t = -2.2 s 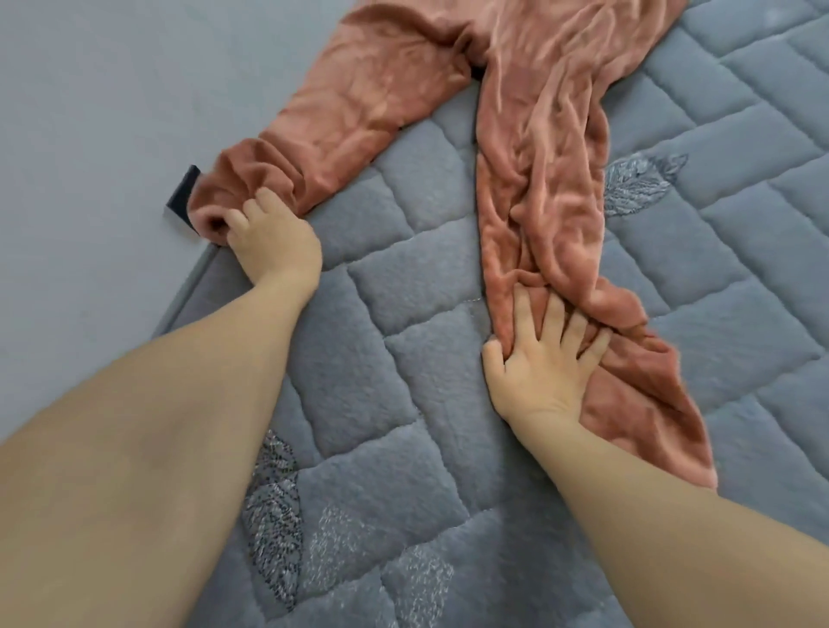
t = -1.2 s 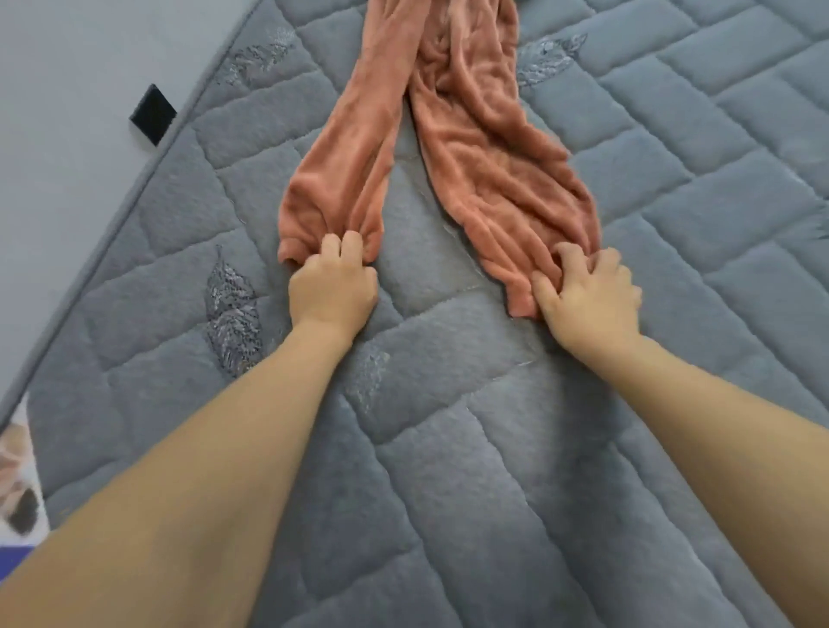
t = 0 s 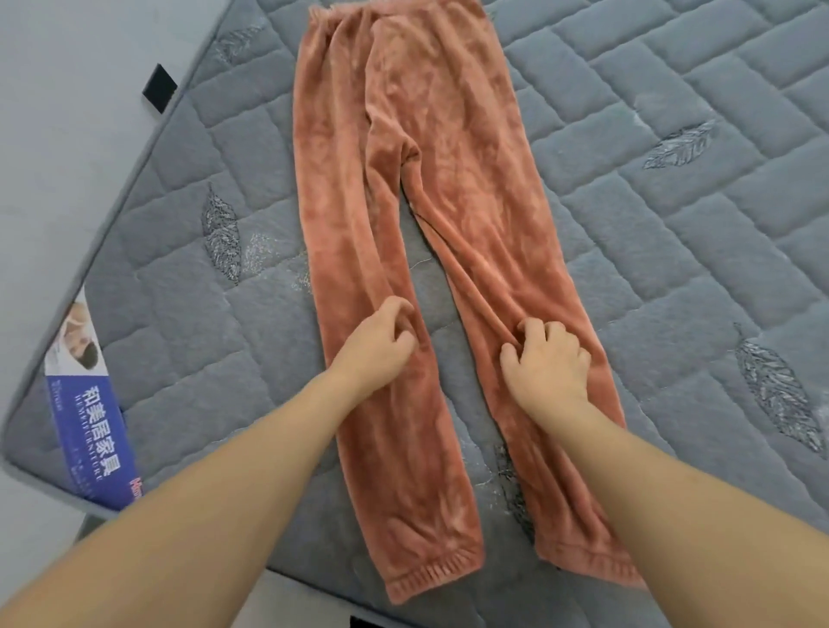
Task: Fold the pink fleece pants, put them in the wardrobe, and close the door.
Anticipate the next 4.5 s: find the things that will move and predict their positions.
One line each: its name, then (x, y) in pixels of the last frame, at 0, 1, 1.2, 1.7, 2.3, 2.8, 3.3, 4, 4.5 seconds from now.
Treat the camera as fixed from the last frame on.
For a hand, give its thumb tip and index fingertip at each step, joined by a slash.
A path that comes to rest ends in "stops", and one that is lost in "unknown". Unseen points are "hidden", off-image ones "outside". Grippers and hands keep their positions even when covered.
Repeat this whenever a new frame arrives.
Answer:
pink fleece pants: (434, 220) (409, 170) (411, 181) (415, 168) (413, 170) (447, 175) (474, 206) (453, 209) (408, 198)
left hand: (406, 333)/(414, 316) (389, 190)/(369, 154) (344, 97)/(303, 75) (351, 66)/(321, 37) (408, 224)/(388, 183) (503, 241)/(502, 253) (595, 419)/(581, 422) (325, 411)/(315, 418) (283, 408)/(282, 413)
right hand: (510, 344)/(526, 332) (417, 148)/(426, 109) (424, 124)/(432, 87) (429, 117)/(434, 80) (450, 144)/(454, 110) (586, 299)/(588, 300) (695, 444)/(688, 464) (404, 402)/(421, 397) (369, 482)/(381, 482)

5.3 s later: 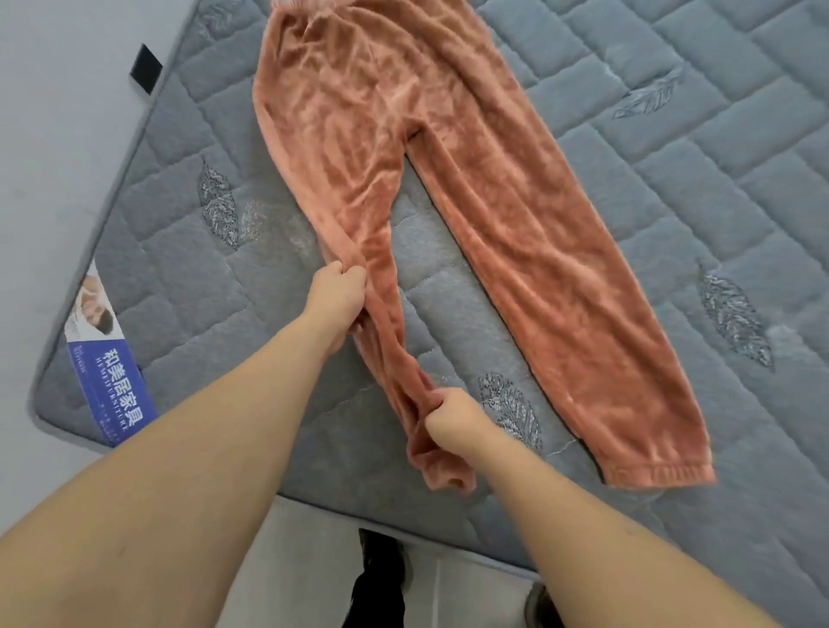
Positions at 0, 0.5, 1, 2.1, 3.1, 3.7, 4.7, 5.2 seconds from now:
pink fleece pants: (434, 168) (525, 218) (538, 236) (467, 143) (470, 148) (518, 212) (593, 297) (556, 231)
left hand: (356, 280)/(360, 282) (593, 288)/(588, 271) (603, 325)/(603, 305) outside (433, 62)/(405, 50) (478, 224)/(465, 233) (705, 545)/(691, 536) (523, 187)/(516, 180)
right hand: (430, 427)/(414, 428) (657, 380)/(669, 392) (673, 408)/(686, 366) (511, 96)/(535, 112) (516, 122)/(532, 131) (587, 264)/(621, 270) (776, 493)/(741, 499) (596, 176)/(607, 174)

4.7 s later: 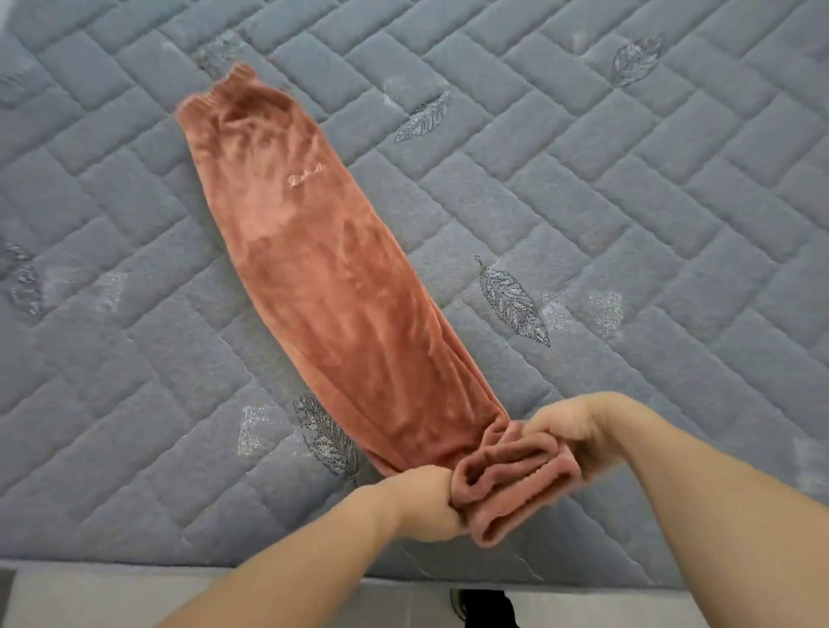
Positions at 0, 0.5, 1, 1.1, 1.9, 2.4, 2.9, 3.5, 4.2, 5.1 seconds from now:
pink fleece pants: (356, 311) (293, 260) (296, 234) (288, 227) (287, 222) (287, 206) (329, 277) (316, 262) (319, 261) hidden
left hand: (468, 517)/(466, 511) (253, 226)/(261, 218) (220, 145)/(213, 156) (220, 145)/(216, 160) (213, 153)/(191, 145) (303, 315)/(297, 275) (273, 304)/(281, 302) (234, 238)/(240, 242) (234, 221)/(243, 240) unknown
right hand: (505, 458)/(496, 468) (315, 207)/(314, 205) (275, 169)/(280, 140) (278, 175)/(282, 145) (288, 163)/(308, 127) (347, 234)/(367, 247) (392, 219)/(405, 267) (321, 176)/(362, 190) (330, 180)/(366, 202) unknown

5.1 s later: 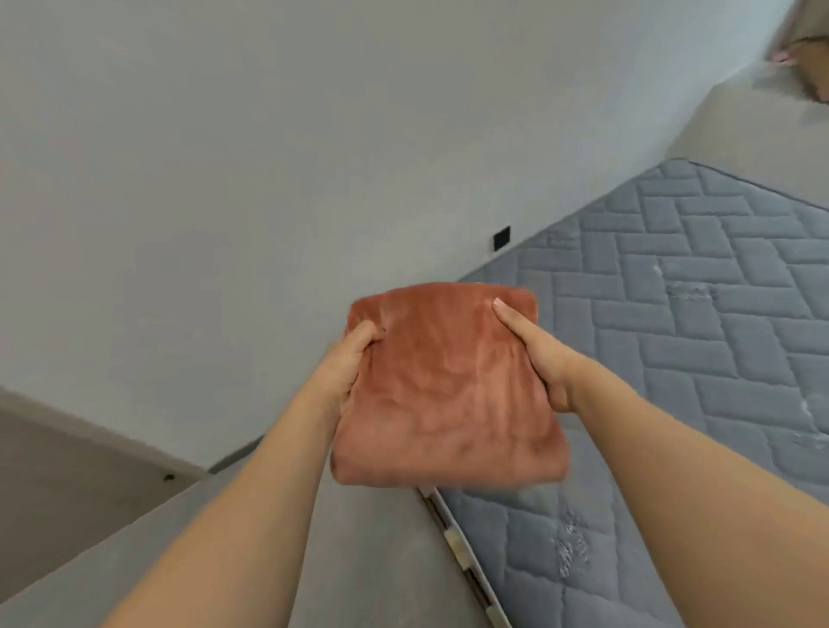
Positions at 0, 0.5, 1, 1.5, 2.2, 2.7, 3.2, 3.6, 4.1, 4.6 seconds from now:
pink fleece pants: (448, 386) outside hidden hidden hidden hidden hidden hidden hidden hidden
right hand: (489, 302)/(467, 343) outside unknown

